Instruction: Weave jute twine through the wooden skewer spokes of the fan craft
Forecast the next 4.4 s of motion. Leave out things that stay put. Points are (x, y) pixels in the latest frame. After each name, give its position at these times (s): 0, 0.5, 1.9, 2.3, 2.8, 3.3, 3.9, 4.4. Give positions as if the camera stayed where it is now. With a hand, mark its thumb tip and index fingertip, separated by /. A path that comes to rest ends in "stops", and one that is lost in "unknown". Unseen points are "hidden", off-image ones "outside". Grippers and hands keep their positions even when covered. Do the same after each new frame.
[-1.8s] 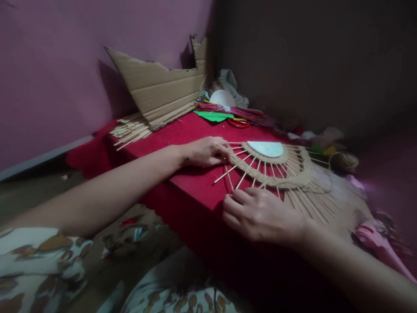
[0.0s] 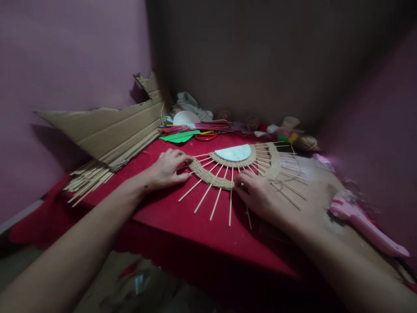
jute twine strand: (235, 186) (231, 190) (215, 216) (224, 213) (249, 186) (249, 185) (254, 185) (255, 215)
left hand: (191, 174)/(193, 161) (209, 173)/(209, 174) (223, 196)/(221, 201) (223, 194)/(221, 199) (220, 186)/(225, 183) (215, 183)/(218, 181) (242, 187)/(241, 184) (245, 190)/(253, 185)
right hand: (238, 186)/(237, 190) (234, 187)/(234, 192) (216, 237)/(217, 240) (226, 232)/(226, 240) (254, 184)/(255, 189) (254, 185)/(254, 191) (260, 188)/(256, 193) (270, 232)/(273, 239)

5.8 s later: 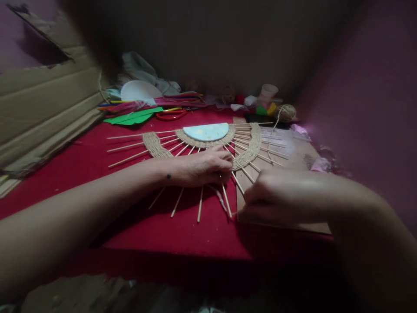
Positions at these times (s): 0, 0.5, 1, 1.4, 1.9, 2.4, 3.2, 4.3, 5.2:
jute twine strand: (228, 212) (249, 163) (244, 161) (240, 160) (222, 168) (224, 180) (283, 185) (220, 175) (212, 215)
left hand: (225, 178)/(219, 185) (218, 173)/(221, 181) (208, 176)/(214, 164) (204, 173)/(211, 172) (186, 163)/(196, 165) (192, 171)/(198, 168) (194, 172)/(194, 165) (196, 176)/(195, 167) (196, 178)/(196, 166)
right hand: (255, 205)/(267, 216) (255, 165)/(263, 174) (248, 154)/(252, 161) (244, 157)/(247, 163) (226, 168)/(222, 172) (235, 190)/(226, 189) (295, 188)/(293, 199) (225, 176)/(224, 182) (227, 223)/(225, 236)

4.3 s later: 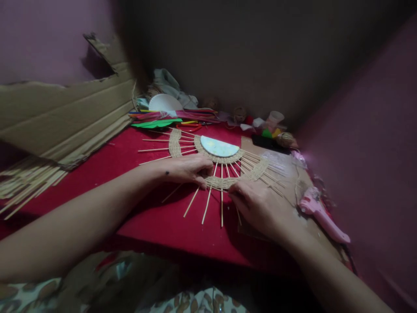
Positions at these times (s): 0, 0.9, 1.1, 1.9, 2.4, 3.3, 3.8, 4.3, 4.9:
jute twine strand: (229, 190) (219, 223) (221, 221) (244, 184) (245, 184) (261, 216) (256, 176) (250, 178) (251, 181)
left hand: (208, 188)/(207, 179) (208, 190)/(208, 179) (206, 188)/(209, 178) (210, 179)/(210, 176) (236, 186)/(235, 177) (237, 190)/(227, 182) (227, 192)/(219, 185) (232, 180)/(224, 175) (237, 191)/(237, 179)
right hand: (233, 192)/(232, 197) (231, 232)/(228, 243) (234, 229)/(233, 241) (247, 184)/(245, 187) (249, 184)/(246, 187) (275, 218)/(282, 229) (263, 175)/(262, 180) (254, 178)/(251, 181) (258, 179)/(254, 180)

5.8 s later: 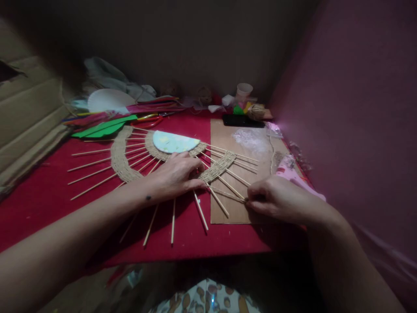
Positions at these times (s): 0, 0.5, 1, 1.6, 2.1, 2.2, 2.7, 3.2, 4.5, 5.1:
woven skewer fan craft: (169, 161) (165, 161) (162, 160) (176, 169) (195, 163) (175, 153) (154, 158) (157, 157) (155, 154) (156, 155)
jute twine strand: (240, 199) (248, 183) (228, 154) (245, 157) (285, 143) (263, 139) (216, 159) (218, 159) (242, 170) (231, 154)
left hand: (207, 185)/(199, 176) (205, 184)/(195, 178) (199, 179)/(191, 177) (215, 198)/(210, 186) (249, 203)/(235, 196) (219, 190)/(214, 182) (178, 182)/(176, 175) (206, 173)/(209, 157) (208, 172)/(209, 150) (211, 176)/(216, 154)
right hand: (252, 203)/(258, 213) (256, 181)/(261, 188) (231, 150)/(232, 154) (242, 146)/(249, 157) (284, 136)/(282, 142) (260, 135)/(263, 140) (218, 155)/(218, 160) (220, 157)/(219, 160) (249, 172)/(250, 177) (233, 151)/(235, 157)

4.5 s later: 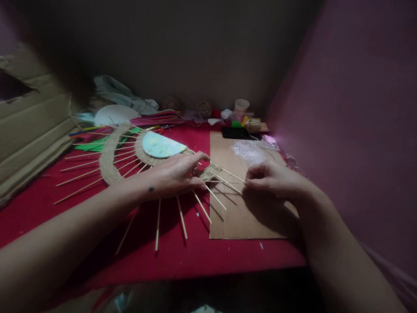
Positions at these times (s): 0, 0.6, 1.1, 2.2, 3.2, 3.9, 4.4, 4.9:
woven skewer fan craft: (156, 167) (157, 168) (151, 158) (156, 168) (154, 173) (157, 174) (159, 177) (159, 178)
jute twine strand: (241, 183) (230, 166) (241, 169) (225, 173) (222, 161) (222, 174) (220, 180) (248, 222)
left hand: (208, 185)/(209, 162) (210, 189)/(216, 166) (207, 174)/(216, 158) (208, 182)/(215, 169) (212, 175)/(211, 178) (203, 196)/(207, 199) (208, 206)/(210, 211) (235, 240)/(234, 245)
right hand: (248, 184)/(249, 189) (232, 164)/(234, 170) (239, 172)/(235, 171) (226, 173)/(226, 181) (230, 181)/(229, 186) (224, 183)/(220, 183) (213, 189)/(219, 184) (214, 186)/(219, 179)

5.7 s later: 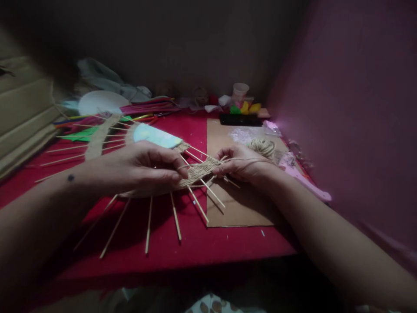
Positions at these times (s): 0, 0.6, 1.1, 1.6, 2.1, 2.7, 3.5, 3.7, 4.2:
woven skewer fan craft: (151, 156) (151, 163) (156, 161) (149, 165) (146, 166) (151, 169) (146, 169) (146, 170) (143, 170)
jute twine strand: (208, 169) (196, 185) (195, 180) (194, 186) (178, 192) (204, 249) (153, 188) (135, 185) (131, 192)
left hand: (180, 181)/(185, 185) (172, 200)/(165, 207) (175, 194)/(167, 202) (174, 197)/(170, 204) (165, 207)/(167, 215) (176, 271)/(185, 274) (129, 198)/(128, 209) (126, 189)/(125, 194) (117, 194)/(125, 197)
right hand: (212, 172)/(216, 165) (210, 174)/(217, 162) (215, 167)/(216, 160) (203, 178)/(199, 180) (177, 194)/(177, 201) (181, 200)/(182, 200) (186, 186)/(173, 187) (188, 179)/(175, 170) (173, 192)/(167, 197)

